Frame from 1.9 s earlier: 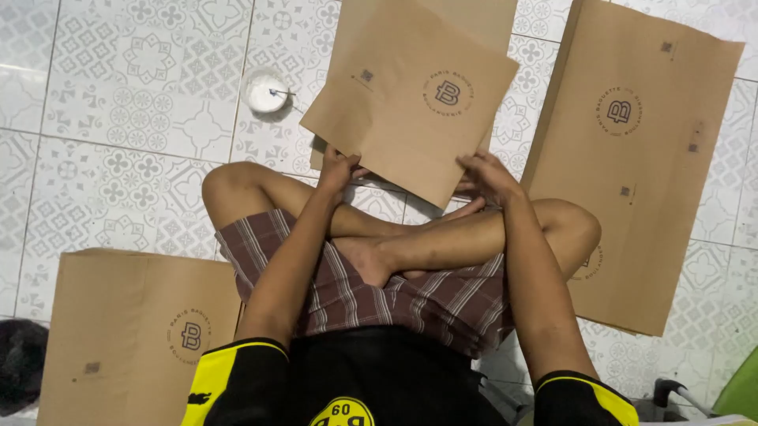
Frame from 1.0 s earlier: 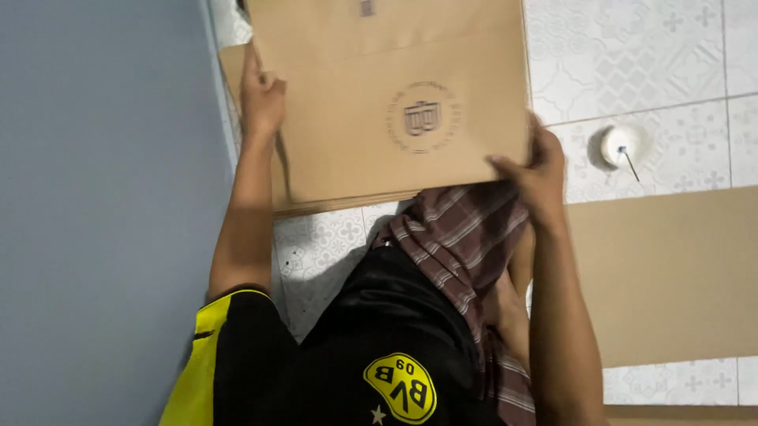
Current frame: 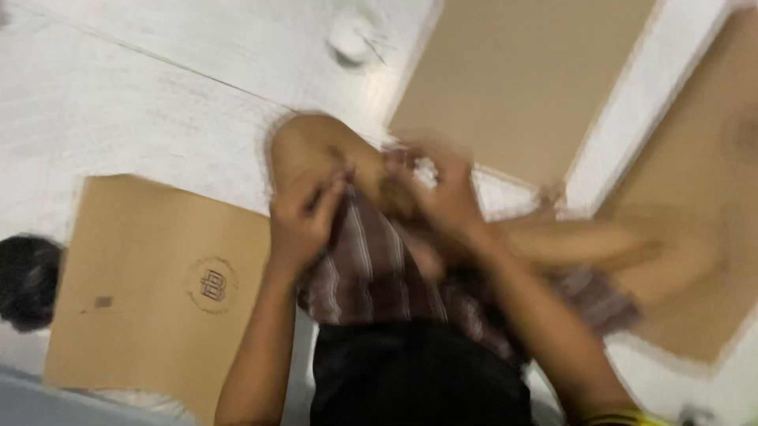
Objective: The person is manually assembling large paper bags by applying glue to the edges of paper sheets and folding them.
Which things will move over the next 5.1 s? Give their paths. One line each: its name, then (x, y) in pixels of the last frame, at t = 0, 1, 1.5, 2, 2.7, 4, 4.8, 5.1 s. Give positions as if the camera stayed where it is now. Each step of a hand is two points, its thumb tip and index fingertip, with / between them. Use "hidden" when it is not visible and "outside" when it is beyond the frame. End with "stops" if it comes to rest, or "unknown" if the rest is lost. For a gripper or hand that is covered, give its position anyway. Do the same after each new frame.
long brown paper sheet with logo: (521, 77) (521, 77) (726, 102) (742, 108) (724, 258) (674, 141) (730, 310) (719, 399)
left hand: (345, 182)/(347, 179) (467, 117)/(459, 94) (477, 122)/(471, 96) (485, 112)/(482, 88) (455, 140)/(455, 120) (485, 85)/(474, 53) (523, 62)/(537, 19) (511, 81)/(520, 75)
right hand: (382, 168)/(393, 151) (618, 193)/(640, 195) (626, 198)/(655, 197) (649, 191)/(672, 182) (661, 242)/(672, 229) (654, 183)/(679, 171) (751, 231)/outside outside

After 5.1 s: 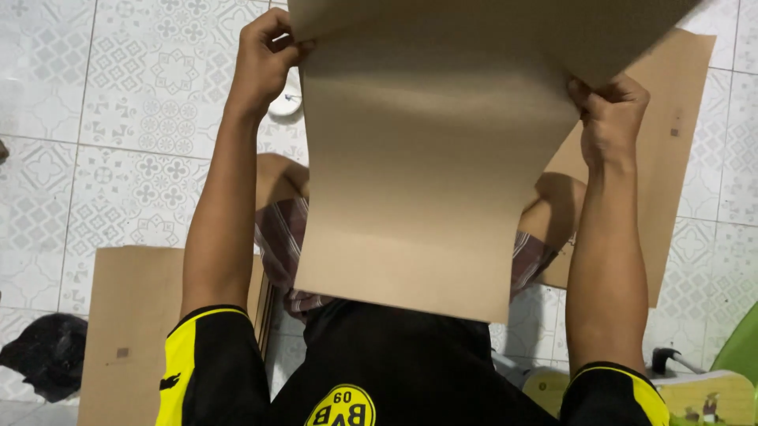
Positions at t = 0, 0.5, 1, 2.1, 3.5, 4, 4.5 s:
long brown paper sheet with logo: (432, 124) (442, 188) (419, 195) (398, 165) (385, 152) (395, 157) (403, 156)
left hand: (309, 48)/(306, 38) (310, 78)/(314, 88) (314, 104)/(328, 105) (336, 93)/(332, 82) (316, 75)/(325, 74) (361, 81)/(358, 76) (392, 88)/(387, 81)
right hand: (575, 88)/(582, 72) (610, 124)/(593, 117) (464, 170)/(461, 108) (421, 134)/(419, 87) (394, 98)/(392, 76) (400, 112)/(397, 73) (427, 116)/(428, 81)

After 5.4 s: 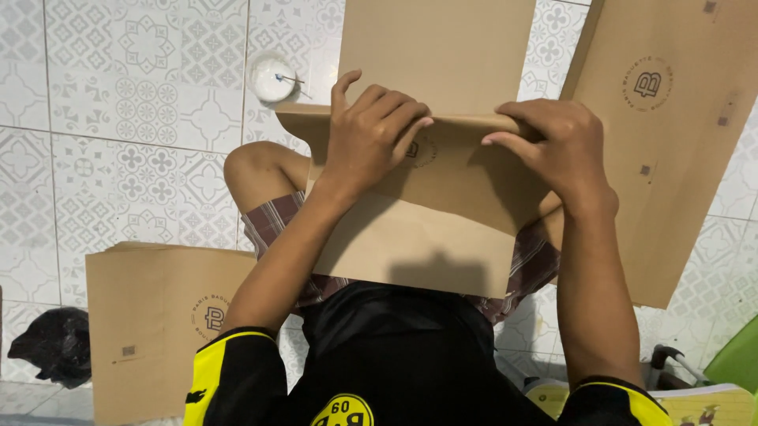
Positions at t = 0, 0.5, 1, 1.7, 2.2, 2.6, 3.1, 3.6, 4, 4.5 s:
long brown paper sheet with logo: (426, 189) (426, 189) (424, 189) (423, 187) (415, 181) (411, 181) (408, 188) (378, 176) (370, 175) (364, 177)
left hand: (425, 115)/(424, 113) (449, 112)/(452, 106) (485, 122)/(484, 101) (517, 117)/(516, 112) (549, 124)/(540, 110) (545, 117)/(535, 116) (311, 108)/(301, 98) (263, 76)/(273, 71) (261, 69)/(268, 62) (273, 76)/(280, 71)
right hand: (489, 137)/(503, 110) (496, 130)/(510, 111) (516, 134)/(539, 121) (540, 133)/(567, 116) (563, 122)/(558, 109) (572, 119)/(560, 124) (589, 111)/(579, 120) (528, 81)/(536, 70) (348, 84)/(354, 76) (287, 73)/(283, 68)

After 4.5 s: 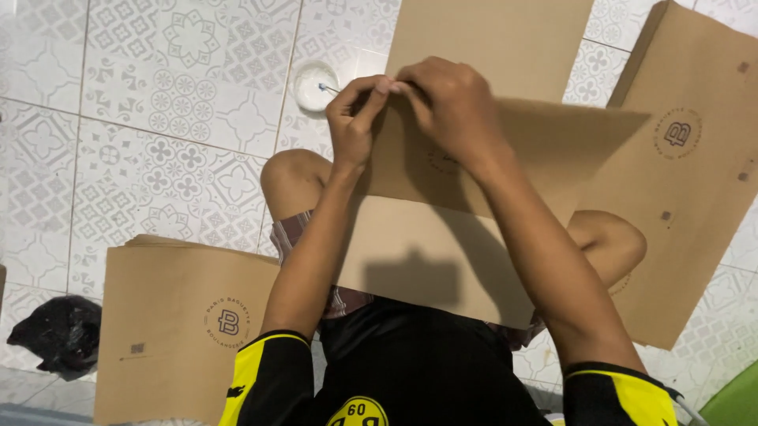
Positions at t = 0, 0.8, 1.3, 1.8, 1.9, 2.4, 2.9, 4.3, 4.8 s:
long brown paper sheet with logo: (450, 195) (468, 197) (456, 179) (451, 177) (452, 177) (469, 153) (480, 152) (456, 167) (454, 168)
left hand: (385, 88)/(390, 84) (396, 65)/(397, 64) (348, 131)/(359, 106) (339, 211)/(365, 200) (344, 202)/(371, 194) (366, 140)/(352, 110) (365, 140)/(367, 122) (368, 178)/(368, 169) (373, 178)/(368, 174)
right hand: (406, 88)/(403, 83) (632, 136)/(625, 128) (594, 224)/(582, 209) (541, 277)/(522, 250) (552, 263)/(530, 247) (578, 189)/(614, 156) (590, 200)/(611, 168) (433, 199)/(424, 167) (432, 200)/(423, 174)

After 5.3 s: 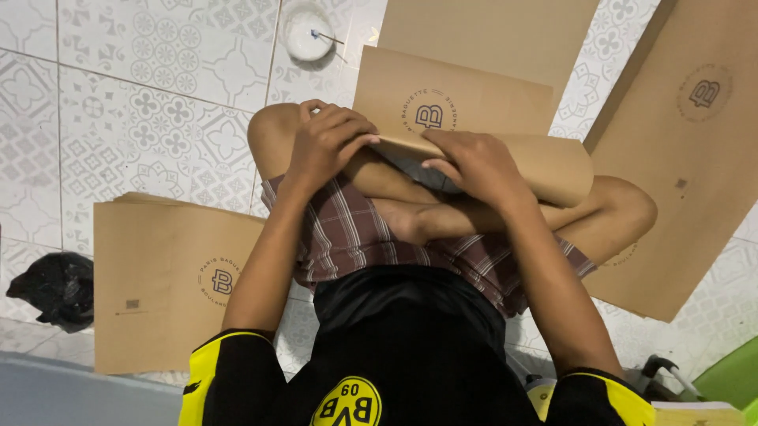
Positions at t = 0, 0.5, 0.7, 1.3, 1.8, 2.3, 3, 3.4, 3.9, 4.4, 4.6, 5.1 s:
long brown paper sheet with logo: (459, 124) (462, 125) (460, 126) (462, 127) (469, 122) (469, 120) (465, 115) (461, 108) stops
left hand: (378, 137)/(374, 132) (421, 157)/(423, 146) (418, 154)/(419, 148) (455, 164)/(453, 154) (482, 165)/(479, 162) (500, 166)/(498, 165) (376, 134)/(376, 123) (357, 124)/(353, 115) (356, 123)/(350, 114) (361, 133)/(356, 128) (368, 139)/(362, 136) (387, 152)/(386, 136)
right hand: (431, 165)/(426, 134) (453, 172)/(450, 148) (468, 173)/(466, 147) (471, 172)/(469, 157) (488, 174)/(492, 162) (504, 173)/(508, 165) (472, 169)/(475, 155) (461, 158)/(464, 146) (435, 147)/(434, 141) (419, 143)/(418, 136) (413, 147)/(416, 136) (408, 148)/(406, 146)

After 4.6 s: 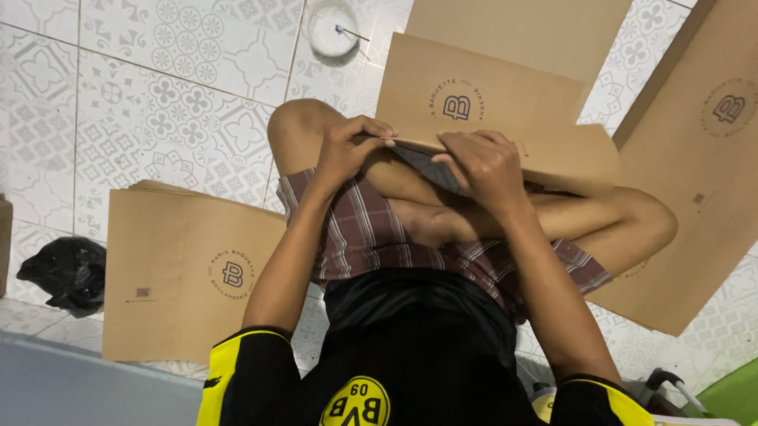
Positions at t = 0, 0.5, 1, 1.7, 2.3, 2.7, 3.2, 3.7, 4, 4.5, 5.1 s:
long brown paper sheet with logo: (488, 115) (487, 114) (484, 117) (505, 127) (534, 130) (546, 128) (542, 130) (540, 133) (543, 134) (545, 135) (534, 129)
left hand: (394, 142)/(389, 139) (414, 156)/(414, 140) (397, 139)/(399, 138) (432, 165)/(432, 153) (588, 194)/(581, 189) (586, 181)/(593, 165) (605, 186)/(602, 176) (621, 195)/(615, 191) (628, 196)/(618, 193) (644, 201)/(631, 198) (623, 195)/(621, 192)
right hand: (440, 152)/(444, 141) (435, 153)/(433, 151) (487, 162)/(483, 158) (571, 204)/(579, 195) (596, 200)/(606, 195) (623, 192)/(641, 183) (619, 187)/(635, 181) (615, 194)/(628, 192) (611, 198)/(626, 193) (629, 198)/(637, 194) (632, 204)/(639, 204)

